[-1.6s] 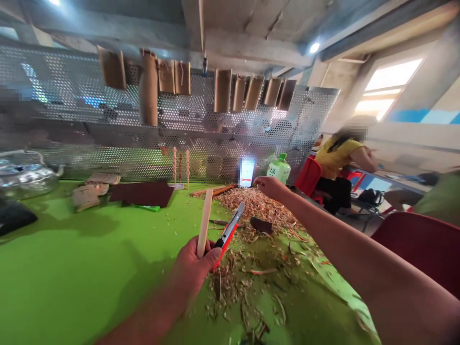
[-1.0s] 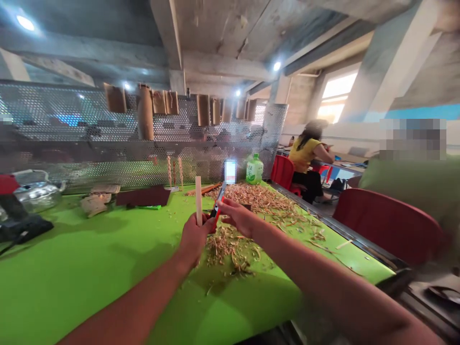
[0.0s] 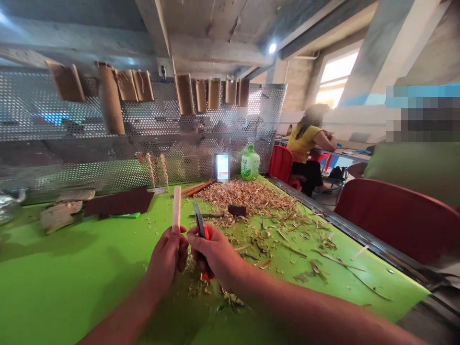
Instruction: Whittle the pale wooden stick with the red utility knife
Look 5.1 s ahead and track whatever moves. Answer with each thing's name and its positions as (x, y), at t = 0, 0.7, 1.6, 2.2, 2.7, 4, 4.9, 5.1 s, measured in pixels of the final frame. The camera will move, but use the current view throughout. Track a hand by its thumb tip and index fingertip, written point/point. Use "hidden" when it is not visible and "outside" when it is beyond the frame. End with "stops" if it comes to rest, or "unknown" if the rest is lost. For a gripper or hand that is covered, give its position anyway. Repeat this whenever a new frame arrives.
pale wooden stick: (176, 226) (177, 226) (177, 227) (185, 222) (185, 221) (204, 234) (184, 243) (186, 241)
red utility knife: (203, 240) (200, 241) (211, 220) (215, 218) (219, 216) (236, 193) (215, 217) (210, 219)
left hand: (181, 225)/(185, 231) (180, 227)/(185, 230) (188, 224)/(186, 232) (190, 223)/(194, 227) (196, 228)/(195, 227) (209, 244)/(214, 234) (193, 227)/(195, 225) (197, 231)/(197, 229)
right hand: (185, 235)/(191, 239) (182, 237)/(188, 242) (197, 215)/(205, 221) (202, 210)/(209, 217) (209, 201)/(210, 210) (229, 194)/(232, 202) (203, 216)/(208, 223) (205, 220)/(201, 217)

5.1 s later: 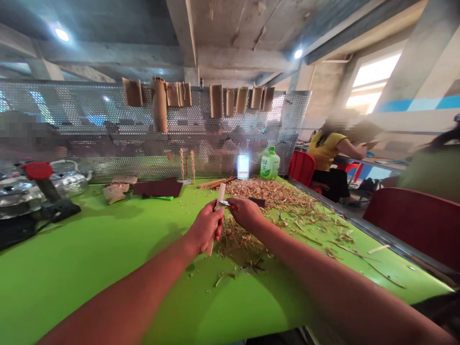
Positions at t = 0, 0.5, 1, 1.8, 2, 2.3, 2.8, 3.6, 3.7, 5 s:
pale wooden stick: (216, 217) (217, 217) (217, 216) (236, 221) (217, 217) (216, 218) (220, 218) (217, 220) (218, 220) (224, 208)
red utility knife: (233, 206) (234, 202) (235, 200) (257, 192) (240, 196) (232, 203) (237, 199) (234, 204) (235, 203) (245, 195)
left hand: (226, 209)/(225, 209) (227, 211)/(226, 212) (222, 208)/(224, 212) (240, 218)/(241, 220) (226, 210)/(227, 212) (226, 209)/(226, 211) (229, 210)/(229, 212) (228, 212)/(226, 216) (228, 211)/(226, 215) (231, 214)/(228, 218)
right hand: (229, 206)/(225, 204) (235, 201)/(231, 199) (235, 201)/(230, 196) (253, 195)/(251, 194) (241, 198)/(236, 192) (234, 203)/(228, 199) (238, 197)/(235, 195) (236, 203)/(231, 203) (235, 203)/(232, 203) (232, 191)/(235, 202)

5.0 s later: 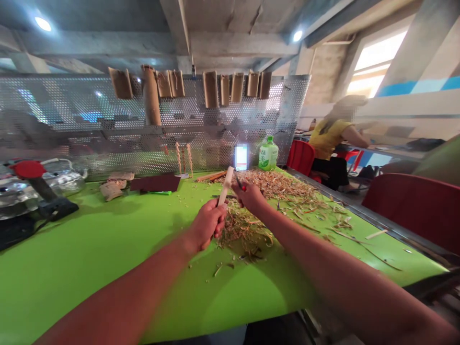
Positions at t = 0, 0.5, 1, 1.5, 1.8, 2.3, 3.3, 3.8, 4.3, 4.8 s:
red utility knife: (242, 187) (227, 200) (232, 193) (246, 188) (243, 188) (230, 198) (228, 201) (228, 202) (228, 203) (233, 195)
left hand: (229, 206)/(225, 210) (221, 201)/(218, 205) (228, 207)/(226, 210) (232, 209)/(231, 208) (220, 199)/(220, 203) (223, 204)/(222, 205) stops
right hand: (229, 183)/(233, 194) (229, 200)/(224, 200) (236, 192)/(233, 193) (243, 189)/(241, 187) (236, 187)/(236, 188) (231, 198)/(226, 198) (229, 202)/(224, 203) (229, 205)/(225, 206) (228, 204)/(226, 207) (232, 197)/(229, 193)

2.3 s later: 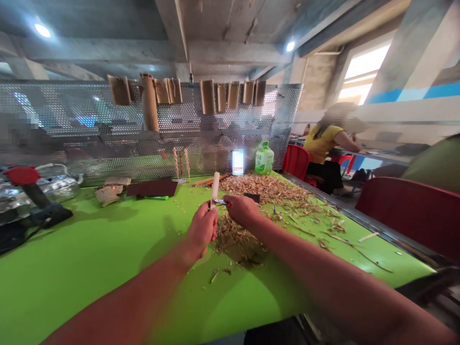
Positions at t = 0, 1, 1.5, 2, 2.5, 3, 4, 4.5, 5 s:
right hand: (228, 203)/(223, 203) (226, 207)/(221, 208) (226, 209)/(222, 211) (225, 209)/(223, 212) (229, 201)/(226, 197) (227, 205)/(221, 201) (226, 206)/(219, 202) (228, 201)/(223, 197) (233, 196)/(229, 191)

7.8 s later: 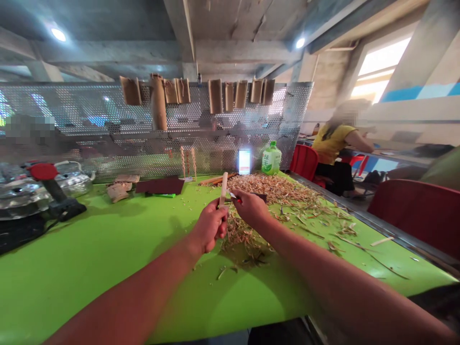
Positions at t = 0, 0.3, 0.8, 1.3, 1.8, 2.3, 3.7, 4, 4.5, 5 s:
pale wooden stick: (222, 201) (220, 200) (223, 202) (240, 210) (221, 202) (221, 202) (226, 206) (229, 207) (245, 212) (235, 212)
red utility knife: (236, 198) (231, 204) (234, 200) (258, 183) (241, 196) (232, 203) (244, 191) (244, 190) (269, 180) (255, 187)
left hand: (231, 208)/(228, 204) (229, 208)/(224, 208) (233, 211)/(228, 209) (249, 221)/(248, 220) (228, 207)/(224, 205) (230, 207)/(226, 208) (235, 211)/(232, 214) (237, 214)/(237, 214) (251, 220)/(253, 219) (244, 214)/(242, 220)
right hand: (234, 198)/(231, 196) (233, 205)/(227, 201) (234, 198)/(232, 198) (257, 184)/(255, 185) (235, 195)/(232, 193) (235, 202)/(229, 198) (244, 192)/(239, 188) (246, 193)/(239, 187) (264, 182)/(263, 185) (241, 184)/(237, 186)

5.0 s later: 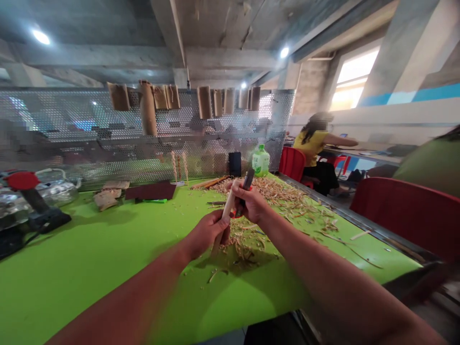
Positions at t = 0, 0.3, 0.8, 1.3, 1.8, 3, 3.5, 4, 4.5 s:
pale wooden stick: (226, 215) (222, 215) (215, 211) (200, 201) (191, 201) (213, 220) stops
red utility knife: (244, 190) (244, 195) (242, 196) (226, 219) (227, 219) (238, 199) stops
left hand: (233, 217)/(233, 222) (227, 211)/(229, 219) (216, 205)/(220, 219) (220, 201)/(214, 196) (208, 193)/(204, 198) (225, 209)/(226, 216) (223, 207)/(228, 206) (223, 210)/(227, 211) (224, 210)/(227, 211)
right hand: (231, 187)/(227, 189) (230, 201)/(223, 194) (232, 202)/(220, 197) (212, 220)/(218, 219) (212, 217)/(217, 221) (224, 195)/(229, 200) (222, 203)/(224, 204) (224, 201)/(228, 206) (228, 196)/(230, 205)

